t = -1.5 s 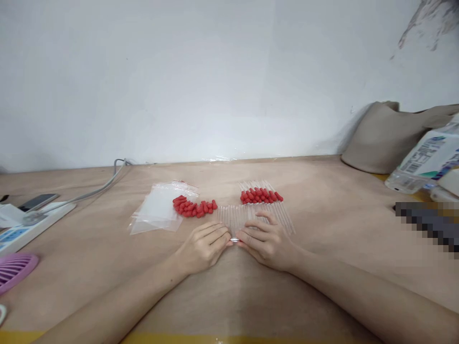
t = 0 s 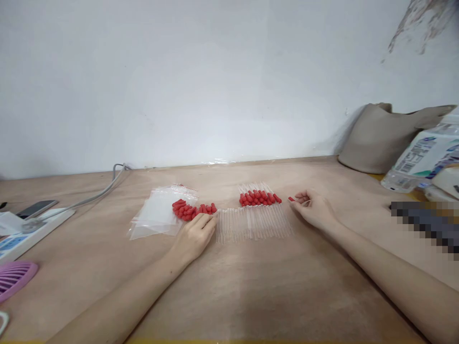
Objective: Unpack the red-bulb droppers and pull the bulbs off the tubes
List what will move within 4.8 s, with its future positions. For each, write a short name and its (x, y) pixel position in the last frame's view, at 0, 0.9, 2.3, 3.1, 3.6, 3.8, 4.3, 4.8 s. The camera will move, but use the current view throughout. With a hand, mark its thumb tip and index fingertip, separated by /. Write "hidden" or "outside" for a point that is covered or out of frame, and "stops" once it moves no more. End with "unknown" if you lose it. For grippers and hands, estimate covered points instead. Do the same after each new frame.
red rubber bulb: (293, 199) (286, 205) stops
red rubber bulb: hidden hidden (248, 230) (246, 243) (277, 212) (301, 193) (291, 199) (289, 202)
clear dropper tube: hidden hidden (233, 230) (234, 239) (224, 228) (219, 211) (218, 222) (219, 225)
left hand: (211, 225)/(219, 220) (234, 246)/(235, 217) (229, 234)/(235, 226) (231, 240)/(234, 241) (214, 232)/(219, 227) (211, 225)/(220, 211) (214, 224)/(219, 224) (219, 239)/(222, 225)
right hand: (293, 202)/(296, 199) (287, 199)/(291, 200) (260, 229)/(252, 226) (247, 242)/(244, 238) (279, 214)/(274, 207) (294, 193)/(296, 189) (292, 199)/(291, 199) (286, 208)/(287, 200)

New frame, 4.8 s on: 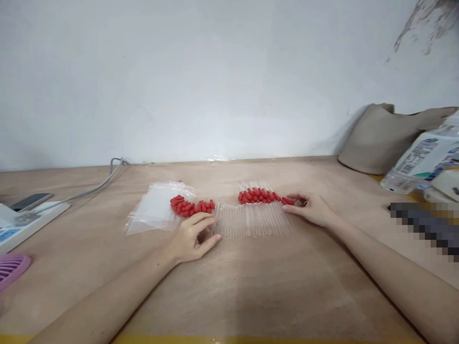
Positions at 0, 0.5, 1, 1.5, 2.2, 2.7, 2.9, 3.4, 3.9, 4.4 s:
red rubber bulb: hidden hidden hidden (246, 193) (252, 224) (247, 233) (244, 236) (247, 244) (283, 204) (290, 193)
clear dropper tube: hidden hidden hidden hidden (236, 224) (234, 231) (234, 233) (235, 240) (216, 215) (214, 217)
left hand: (217, 236)/(220, 221) (221, 247)/(226, 222) (221, 235)/(225, 216) (217, 232)/(217, 222) (230, 231)/(236, 221) (233, 234)/(237, 228) (237, 238)/(240, 231) (235, 243)/(238, 238) (209, 221)/(216, 210) (208, 217)/(219, 209)
right hand: (284, 206)/(285, 198) (285, 199)/(286, 193) (247, 197)/(247, 195) (247, 191)/(244, 195) (261, 226)/(256, 223) (246, 236)/(240, 225) (246, 236)/(241, 232) (249, 243)/(242, 240) (285, 205)/(279, 197) (294, 196)/(292, 192)

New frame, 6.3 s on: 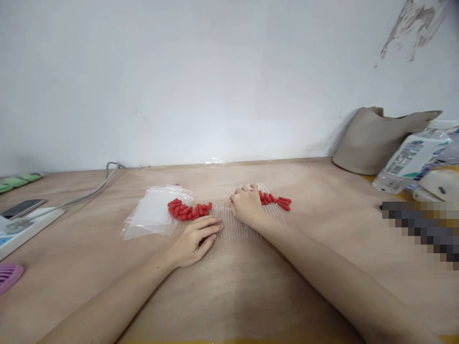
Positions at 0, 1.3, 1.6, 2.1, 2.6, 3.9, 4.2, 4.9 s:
red rubber bulb: hidden (252, 231) (244, 241) (253, 239) (295, 193) hidden hidden (286, 201)
clear dropper tube: hidden (235, 232) (234, 239) (231, 237) (211, 207) (213, 223) hidden hidden
red rubber bulb: hidden hidden hidden hidden hidden hidden (256, 194) (249, 228)
left hand: (213, 236)/(225, 228) (231, 235)/(236, 231) (234, 240)/(238, 238) (221, 241)/(227, 240) (202, 218)/(212, 206) (216, 239)/(222, 227) (215, 238)/(219, 225) (230, 234)/(237, 217)
right hand: (233, 202)/(233, 203) (255, 240)/(249, 227) (245, 239)/(240, 235) (259, 238)/(253, 239) (291, 195)/(293, 195) (254, 193)/(255, 192) (252, 192)/(252, 197) (262, 234)/(255, 232)

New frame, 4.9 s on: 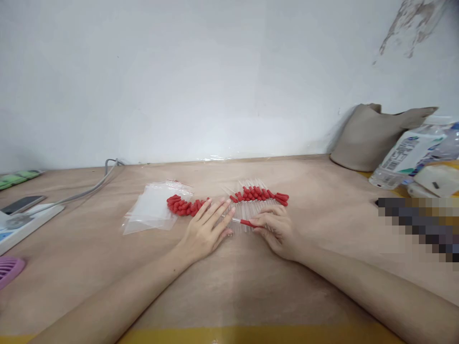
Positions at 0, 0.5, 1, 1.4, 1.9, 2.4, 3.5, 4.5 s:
red rubber bulb: (247, 223) (244, 229) (242, 236) (243, 239) (250, 240) (292, 184) (284, 194) (284, 194)
clear dropper tube: (232, 219) (231, 228) (232, 235) (232, 239) (234, 238) (215, 201) (211, 219) hidden
left hand: (229, 228)/(235, 212) (232, 232)/(236, 225) (232, 238)/(237, 235) (229, 240)/(235, 239) (222, 239)/(229, 236) (205, 211)/(215, 201) (220, 238)/(229, 219) (215, 234)/(224, 217)
right hand: (259, 228)/(252, 226) (240, 233)/(237, 223) (243, 240)/(238, 237) (246, 243)/(237, 237) (256, 242)/(245, 236) (289, 188)/(291, 187) (291, 188)/(291, 192) (246, 184)/(247, 189)

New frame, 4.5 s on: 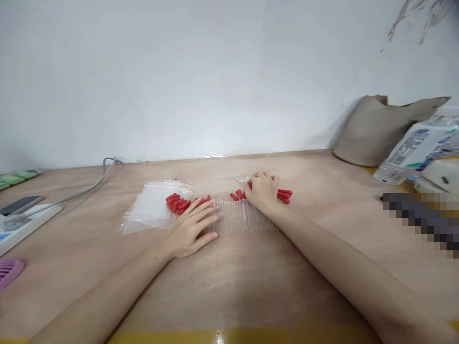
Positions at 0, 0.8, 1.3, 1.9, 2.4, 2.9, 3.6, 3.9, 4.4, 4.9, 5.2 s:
red rubber bulb: (250, 184) (256, 230) (249, 244) (250, 246) (256, 247) (299, 186) (288, 184) (285, 190) stops
clear dropper tube: (241, 182) (238, 229) (237, 240) (236, 244) (239, 246) (214, 201) (213, 214) (210, 218) hidden hidden hidden
left hand: (215, 233)/(224, 215) (233, 233)/(239, 228) (233, 242)/(240, 241) (231, 247)/(238, 248) (224, 248)/(233, 249) (205, 209)/(214, 197) (223, 228)/(229, 205) (222, 235)/(230, 219) (221, 232)/(230, 215) (219, 230)/(230, 214) (220, 230)/(228, 211)
right hand: (246, 181)/(248, 187) (250, 234)/(246, 223) (248, 242)/(249, 239) (251, 248)/(248, 242) (260, 247)/(256, 242) (291, 189)/(292, 186) (290, 184)/(292, 184) (288, 186)/(286, 187) (291, 179)/(289, 180) (256, 185)/(260, 191) (262, 180)/(263, 186)

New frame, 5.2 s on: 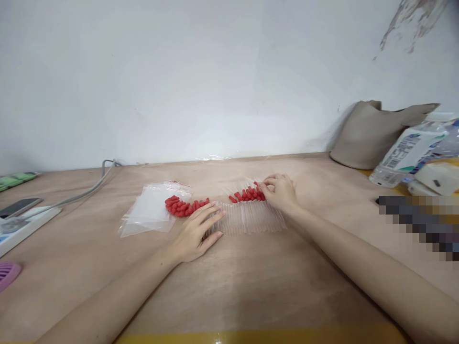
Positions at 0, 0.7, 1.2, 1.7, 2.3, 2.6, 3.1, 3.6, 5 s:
red rubber bulb: (260, 185) (245, 232) (240, 238) (243, 242) (256, 229) (281, 192) (289, 179) (282, 185) hidden
clear dropper tube: (249, 181) (231, 232) (232, 237) (232, 239) (223, 230) (212, 204) (208, 215) (208, 220) hidden
left hand: (218, 232)/(226, 214) (228, 237)/(235, 231) (231, 240)/(234, 237) (227, 242)/(234, 241) (215, 234)/(223, 229) (203, 214)/(211, 203) (204, 216)/(210, 214) (217, 227)/(221, 214) (215, 229)/(221, 217)
right hand: (260, 183)/(261, 189) (254, 234)/(249, 232) (240, 240)/(239, 238) (245, 242)/(241, 237) (259, 232)/(253, 228) (280, 194)/(278, 188) (291, 178)/(291, 177) (284, 183)/(286, 184) (249, 186)/(254, 194)

